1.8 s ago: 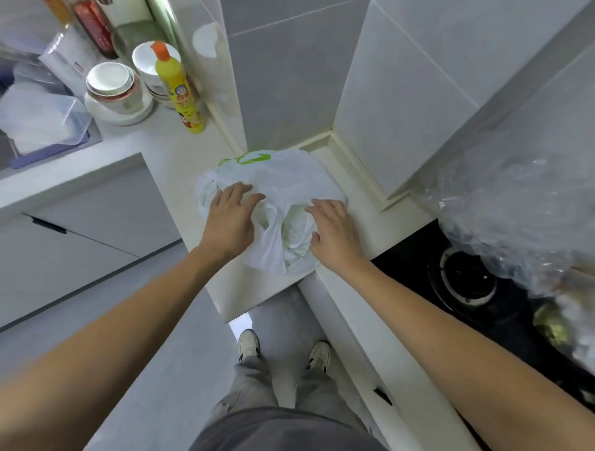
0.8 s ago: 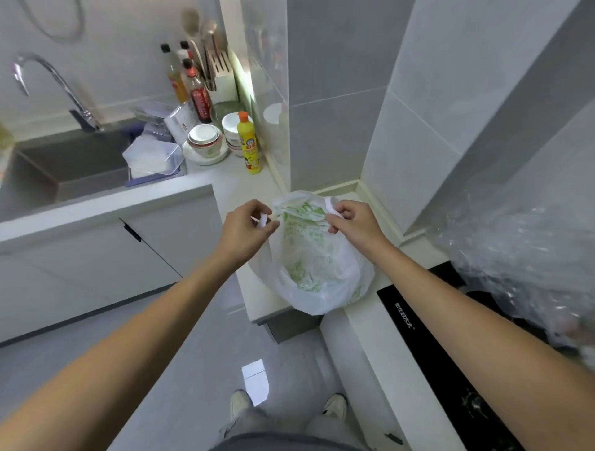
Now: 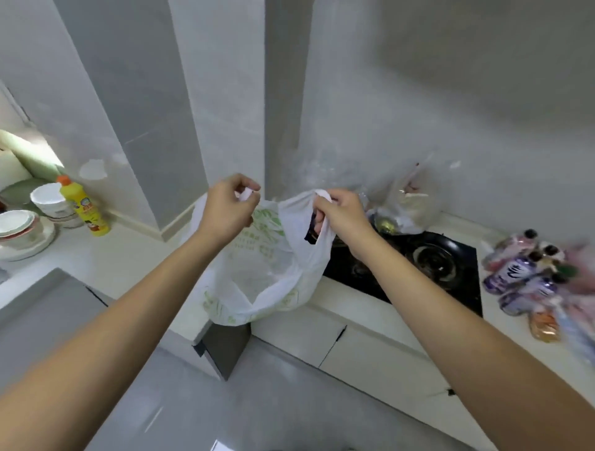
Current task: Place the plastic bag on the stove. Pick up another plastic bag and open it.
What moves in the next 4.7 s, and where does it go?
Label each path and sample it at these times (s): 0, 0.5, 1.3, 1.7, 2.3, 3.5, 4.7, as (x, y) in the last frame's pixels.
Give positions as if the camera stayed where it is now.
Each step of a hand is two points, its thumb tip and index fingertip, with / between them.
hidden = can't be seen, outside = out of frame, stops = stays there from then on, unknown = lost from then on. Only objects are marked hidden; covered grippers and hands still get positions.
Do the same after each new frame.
white plastic bag with green print: (263, 259) (427, 311) (538, 315) (502, 309) (466, 324) (466, 315) (467, 315)
left hand: (253, 197)/(257, 194) (431, 233)/(429, 231) (499, 260)/(500, 247) (464, 277)/(464, 256) (452, 317)/(449, 305) (449, 311)/(431, 308) (432, 321)/(430, 292)
right hand: (318, 206)/(317, 214) (516, 266)/(509, 274) outside (558, 305)/(553, 282) (502, 339)/(485, 324) (503, 340)/(505, 323) (509, 355)/(503, 303)

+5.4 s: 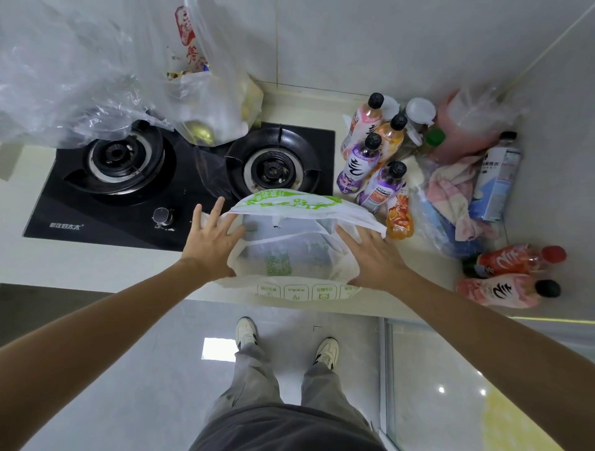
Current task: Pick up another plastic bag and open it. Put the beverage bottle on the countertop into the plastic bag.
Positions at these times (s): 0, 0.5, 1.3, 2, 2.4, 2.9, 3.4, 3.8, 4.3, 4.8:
purple drink bottle: (381, 187) (381, 187) (381, 187) (390, 186) (387, 190) (397, 180) (307, 191) (274, 254) (274, 270) (312, 276)
orange drink bottle: (399, 213) (399, 213) (399, 213) (400, 203) (386, 203) (415, 187) (393, 191) (321, 256) (322, 271) (362, 285)
left hand: (238, 273)/(242, 221) (250, 269)/(244, 241) (349, 240)/(337, 209) (410, 193)/(394, 158) (404, 203)/(390, 175) (423, 191)/(404, 163) (332, 206)/(309, 177) (290, 271)/(276, 244) (288, 291)/(276, 261) (325, 300)/(317, 264)
right hand: (340, 282)/(341, 223) (338, 276)/(340, 230) (393, 247)/(396, 217) (406, 197)/(412, 182) (387, 186)/(399, 175) (409, 185)/(429, 167) (377, 199)/(412, 169) (306, 268)/(326, 241) (306, 287)/(324, 259) (346, 298)/(366, 276)

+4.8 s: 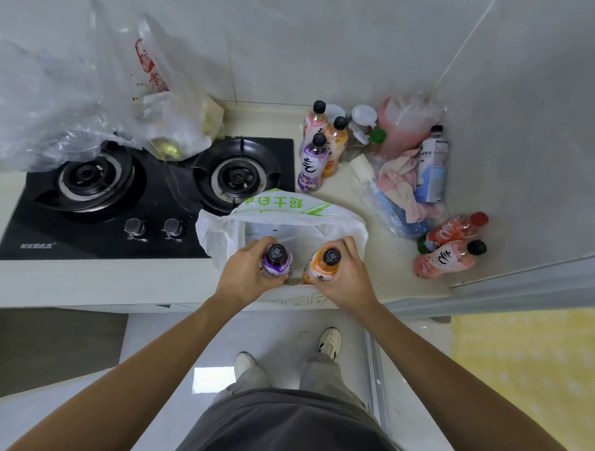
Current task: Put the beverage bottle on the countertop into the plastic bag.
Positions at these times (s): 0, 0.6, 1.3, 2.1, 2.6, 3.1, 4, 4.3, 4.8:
white plastic bag with green print: (282, 246) (343, 239) (333, 248) stops
purple drink bottle: (276, 261) (349, 245) (344, 258) (346, 265) stops
orange drink bottle: (323, 265) (394, 250) (374, 257) stops
red drink bottle with red cap: (452, 232) (452, 232) (452, 232) (452, 232) (452, 232) (450, 227) (346, 200) (334, 220) (343, 225)
pink drink bottle with black cap: (448, 259) (448, 259) (448, 259) (448, 259) (440, 259) (448, 258) (383, 213) (367, 220) (379, 218)
left hand: (289, 280)/(279, 248) (362, 261)/(352, 235) (356, 275)/(347, 245) (414, 221)/(403, 200) (472, 222)/(479, 206) (472, 220)/(470, 211) (375, 173)/(356, 163) (354, 202)/(339, 197) (357, 215)/(344, 210)
right hand: (308, 277)/(323, 254) (382, 258)/(399, 237) (362, 274)/(377, 245) (422, 239)/(432, 217) (464, 251)/(469, 234) (467, 247)/(474, 246) (398, 202)/(407, 194) (375, 211)/(386, 208) (388, 208)/(398, 202)

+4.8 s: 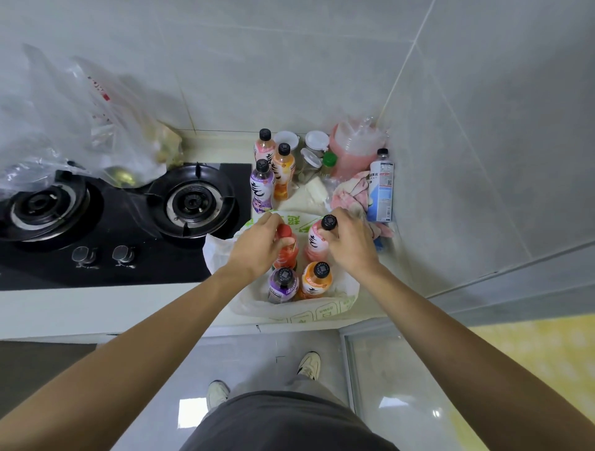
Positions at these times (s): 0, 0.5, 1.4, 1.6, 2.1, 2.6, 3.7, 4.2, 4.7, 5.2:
pink drink bottle with black cap: (320, 239) (309, 247) stops
orange drink bottle: (283, 170) (283, 170) (283, 170) (283, 170) (283, 170) (283, 170) (283, 170) (280, 169) (287, 172) (314, 167)
left hand: (292, 238)/(280, 233) (288, 247)/(277, 241) (332, 251)/(322, 224) (338, 264)/(327, 234) (335, 264)/(326, 232) (335, 263)/(326, 232) (290, 206)/(277, 187) (269, 175)/(267, 159) (264, 176)/(259, 167) (261, 163)/(251, 156)
right hand: (324, 230)/(333, 223) (310, 245)/(321, 239) (338, 265)/(335, 256) (333, 279)/(336, 273) (350, 267)/(350, 271) (371, 249)/(370, 249) (325, 190)/(325, 175) (279, 153)/(277, 137) (283, 154)/(291, 148) (318, 146)/(329, 143)

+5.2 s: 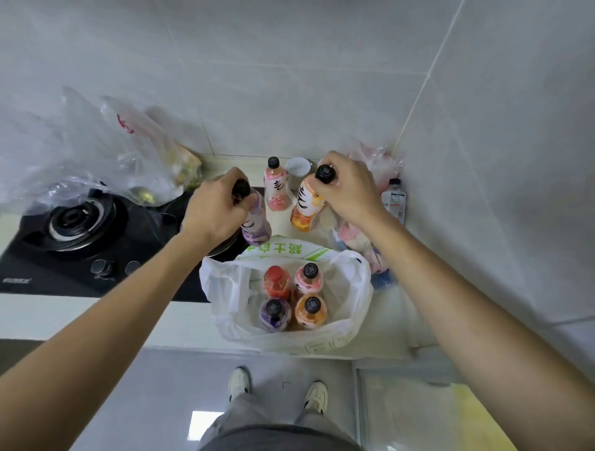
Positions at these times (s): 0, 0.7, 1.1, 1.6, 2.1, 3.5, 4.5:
purple drink bottle: (252, 214) (232, 278) (242, 279) (274, 249) (284, 250) stops
orange drink bottle: (311, 199) (342, 261) (335, 280) (321, 243) (309, 245) (310, 250) (310, 250)
clear bottle with blue and white label: (393, 204) (393, 204) (393, 204) (393, 204) (393, 204) (389, 214) (370, 197)
left hand: (254, 196)/(245, 189) (236, 258)/(225, 253) (248, 265)/(236, 258) (277, 243)/(269, 234) (291, 244)/(283, 236) (283, 187)/(279, 158) (278, 192)/(273, 171)
right hand: (311, 180)/(324, 178) (343, 242)/(362, 239) (332, 268)/(343, 268) (314, 234)/(330, 234) (302, 240)/(312, 234) (372, 206)/(386, 185) (359, 197)/(382, 176)

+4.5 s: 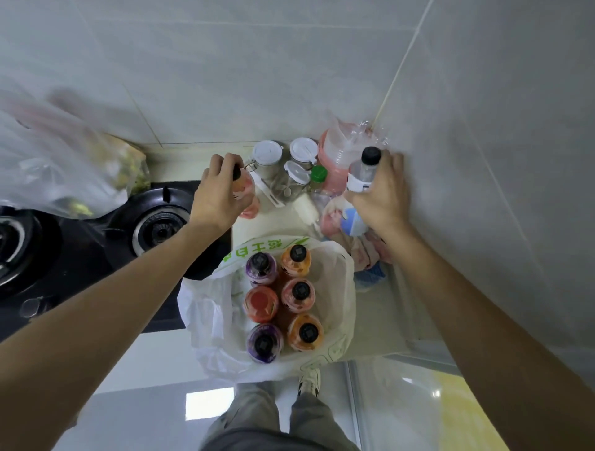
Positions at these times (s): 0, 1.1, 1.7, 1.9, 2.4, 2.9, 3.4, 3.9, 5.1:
white plastic bag with green print: (268, 310) (268, 310) (268, 310) (268, 310) (268, 310) (268, 310) (284, 311) (285, 315) (274, 337)
pink drink bottle with black cap: (244, 191) (217, 289) (227, 299) (229, 299) (235, 300) (240, 298) (238, 301) (238, 301) hidden
clear bottle with blue and white label: (360, 192) (342, 269) (333, 279) (332, 282) (334, 281) (338, 285) (339, 287) (339, 287) hidden
left hand: (249, 195)/(240, 169) (224, 287)/(199, 270) (236, 299)/(212, 283) (238, 299)/(213, 282) (246, 297)/(223, 283) (253, 303)/(236, 284) (212, 318)/(195, 303) (177, 325)/(192, 308) (193, 274)/(212, 247)
right hand: (347, 193)/(372, 165) (319, 267)/(356, 232) (312, 285)/(343, 268) (314, 288)/(341, 267) (320, 289)/(341, 269) (330, 279)/(335, 270) (357, 261)/(361, 277) (370, 268)/(370, 270) (327, 227)/(325, 242)

